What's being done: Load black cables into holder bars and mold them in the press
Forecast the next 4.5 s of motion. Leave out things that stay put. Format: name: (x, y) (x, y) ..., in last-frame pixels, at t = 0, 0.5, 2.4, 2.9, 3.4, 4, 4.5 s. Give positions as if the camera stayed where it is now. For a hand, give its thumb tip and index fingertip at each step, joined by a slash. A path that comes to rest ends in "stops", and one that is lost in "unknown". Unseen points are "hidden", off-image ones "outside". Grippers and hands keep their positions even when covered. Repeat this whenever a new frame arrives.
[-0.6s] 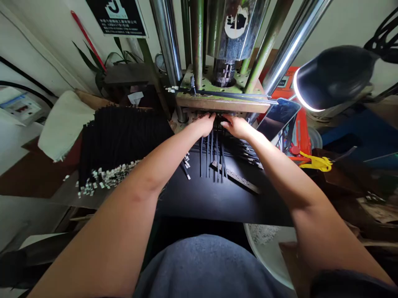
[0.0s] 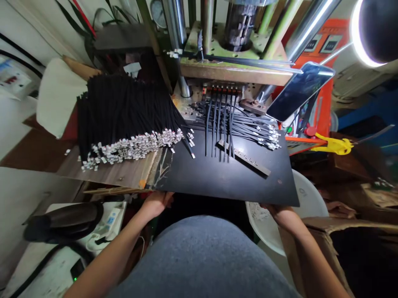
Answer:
slotted metal holder bar: (244, 158) (244, 158) (217, 174) (217, 170) (214, 168) (206, 175) (215, 172)
bunch of black cables: hidden hidden hidden (244, 201) (239, 200) (219, 204) (223, 198)
left hand: (174, 188)/(171, 204) (175, 200)/(175, 206) (206, 175)/(209, 176) (205, 174)/(213, 168) (204, 167)/(214, 162) (199, 176)/(204, 173) (202, 178)/(212, 171)

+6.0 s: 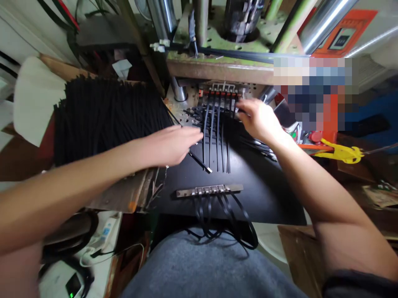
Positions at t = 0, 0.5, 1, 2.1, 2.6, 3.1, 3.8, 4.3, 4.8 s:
slotted metal holder bar: (221, 92) (222, 93) (224, 94) (249, 169) stops
slotted metal holder bar: (210, 190) (210, 190) (210, 190) (210, 190) (224, 92) (222, 94) (218, 97) (218, 97) hidden
bunch of black cables: (221, 219) (221, 219) (221, 219) (221, 219) (225, 137) (223, 142) (219, 144) stops
right hand: (239, 116)/(236, 109) (271, 128)/(262, 112) (248, 82)/(244, 75) (247, 187)/(236, 168) (247, 92)/(238, 87) (234, 101)/(226, 91) unknown

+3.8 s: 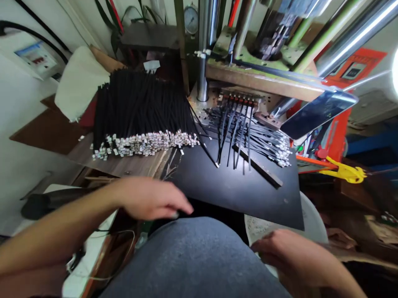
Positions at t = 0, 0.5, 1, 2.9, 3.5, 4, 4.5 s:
slotted metal holder bar: (258, 167) (258, 167) (258, 167) (230, 187) (233, 183) (215, 183) (214, 185)
bunch of black cables: hidden hidden hidden hidden (238, 211) (231, 211) (227, 210)
left hand: (184, 203)/(198, 203) (172, 190)/(169, 200) (186, 211)/(191, 207) (221, 180)/(228, 185) (227, 184)/(236, 181) (202, 184)/(210, 173) (187, 128)/(192, 131)

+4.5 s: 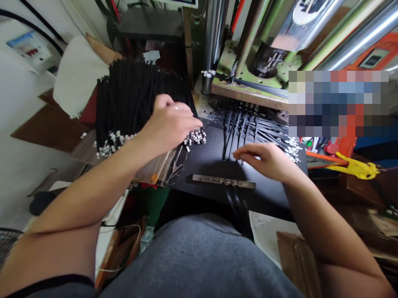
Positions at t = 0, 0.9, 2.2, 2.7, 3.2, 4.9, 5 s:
slotted metal holder bar: (224, 181) (224, 181) (224, 181) (221, 184) (211, 181) (219, 178) (219, 178)
bunch of black cables: (238, 132) (238, 132) (238, 132) (238, 132) (238, 132) hidden (235, 140)
bunch of black cables: (236, 204) (236, 204) (240, 210) (234, 215) (232, 217) (228, 199) (228, 199)
pair of black cables: hidden (182, 164) hidden (195, 199) (202, 202) hidden hidden
left hand: (195, 122)/(200, 126) (180, 195)/(179, 180) unknown

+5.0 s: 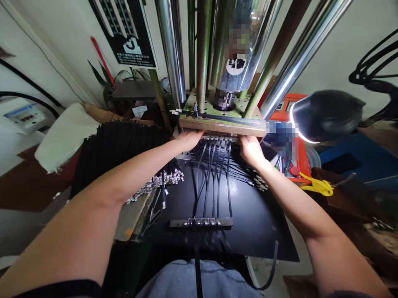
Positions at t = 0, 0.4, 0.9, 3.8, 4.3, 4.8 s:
slotted metal holder bar: (216, 139) (230, 187) (242, 200) hidden hidden (230, 228)
bunch of black cables: (213, 178) (237, 210) (236, 165) hidden hidden hidden
left hand: (201, 140)/(206, 132) (223, 185)/(226, 180) (222, 190)/(225, 177) unknown
right hand: (240, 141)/(234, 136) (253, 197)/(242, 185) (253, 170)/(243, 160) unknown

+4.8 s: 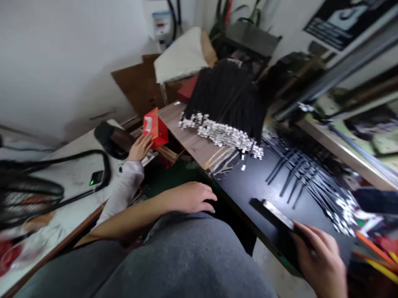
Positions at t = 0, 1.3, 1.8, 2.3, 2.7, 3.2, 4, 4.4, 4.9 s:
slotted metal holder bar: (285, 221) (274, 208) (274, 208) (281, 212) (279, 212) (274, 208) (291, 213) (281, 206) (284, 207)
bunch of black cables: hidden (293, 177) (341, 220) outside (319, 275) (307, 265) (310, 252) (301, 252) (307, 254)
right hand: (298, 239)/(297, 221) (321, 210)/(313, 210) outside/(389, 254) (378, 272)/(361, 256) (307, 233)/(306, 228) (303, 231)/(298, 225) (312, 222)/(306, 213) (301, 221)/(293, 215) (306, 221)/(300, 217)

